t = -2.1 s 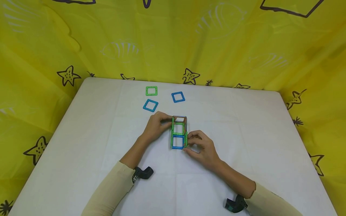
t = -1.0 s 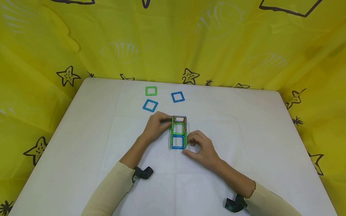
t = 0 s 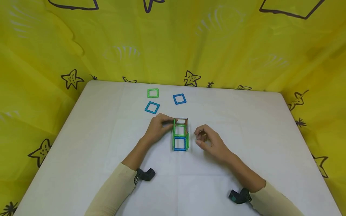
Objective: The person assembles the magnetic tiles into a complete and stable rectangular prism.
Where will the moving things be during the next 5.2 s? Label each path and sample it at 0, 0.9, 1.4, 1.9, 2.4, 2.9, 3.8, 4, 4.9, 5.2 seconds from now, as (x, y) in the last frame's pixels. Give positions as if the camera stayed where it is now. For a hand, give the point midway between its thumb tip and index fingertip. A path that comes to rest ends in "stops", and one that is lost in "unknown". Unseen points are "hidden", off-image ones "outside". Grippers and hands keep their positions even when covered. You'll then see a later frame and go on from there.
multicolored magnetic tile box structure: (181, 134) (181, 135) (181, 135) (182, 134) (182, 135) (184, 135) (185, 134) (186, 134) (188, 132) (189, 130)
right hand: (198, 138) (187, 119) (186, 124) (190, 124) (196, 130) (194, 127) (198, 132) (200, 133) (202, 135) (203, 134)

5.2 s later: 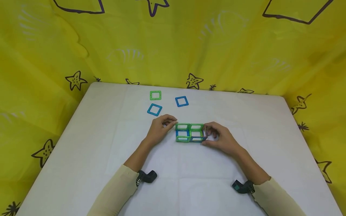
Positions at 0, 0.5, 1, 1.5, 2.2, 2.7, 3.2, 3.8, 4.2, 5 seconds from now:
blue square magnetic tile: (155, 110) (155, 110) (155, 110) (154, 112) (160, 122) (164, 122) (170, 127) (172, 131) stops
left hand: (179, 122) (167, 113) (158, 112) (159, 117) (164, 121) (169, 123) (174, 128) (176, 132) stops

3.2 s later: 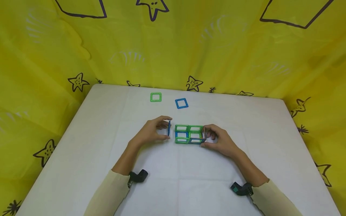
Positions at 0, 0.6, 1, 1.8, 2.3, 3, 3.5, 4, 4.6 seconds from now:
blue square magnetic tile: (169, 128) (172, 132) (173, 133) stops
left hand: (173, 129) (175, 134) stops

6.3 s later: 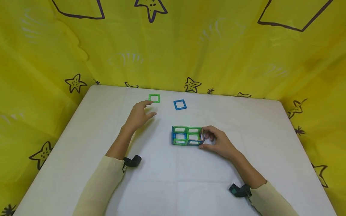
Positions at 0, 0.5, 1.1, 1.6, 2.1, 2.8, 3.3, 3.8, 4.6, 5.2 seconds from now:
green square magnetic tile: (154, 98) (154, 98) (155, 98) (157, 104) (158, 110) (158, 112) (158, 112) (158, 116) (169, 121) (178, 128)
left hand: (156, 108) (156, 101) (155, 99) (157, 102) (160, 111) (161, 114) (160, 113) (160, 115) (171, 123) (181, 130)

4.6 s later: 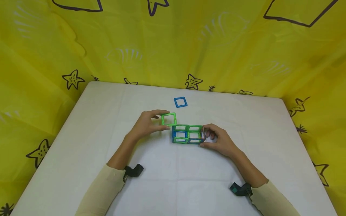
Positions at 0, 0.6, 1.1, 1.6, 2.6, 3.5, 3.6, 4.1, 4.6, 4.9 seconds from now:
green square magnetic tile: (169, 119) (179, 127) (180, 129) stops
left hand: (172, 121) (182, 128) unknown

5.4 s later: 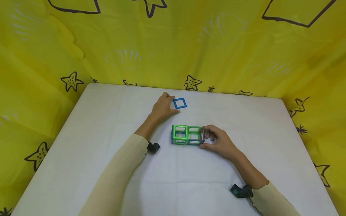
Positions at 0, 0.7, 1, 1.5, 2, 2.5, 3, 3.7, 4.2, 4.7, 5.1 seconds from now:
blue square magnetic tile: (180, 103) (180, 104) (181, 105) (184, 105) (195, 119) (198, 130) (198, 132) stops
left hand: (180, 104) (183, 104) (183, 104) (188, 105) (199, 119) (202, 131) (201, 133) (201, 134) (201, 133) (201, 127) (189, 120)

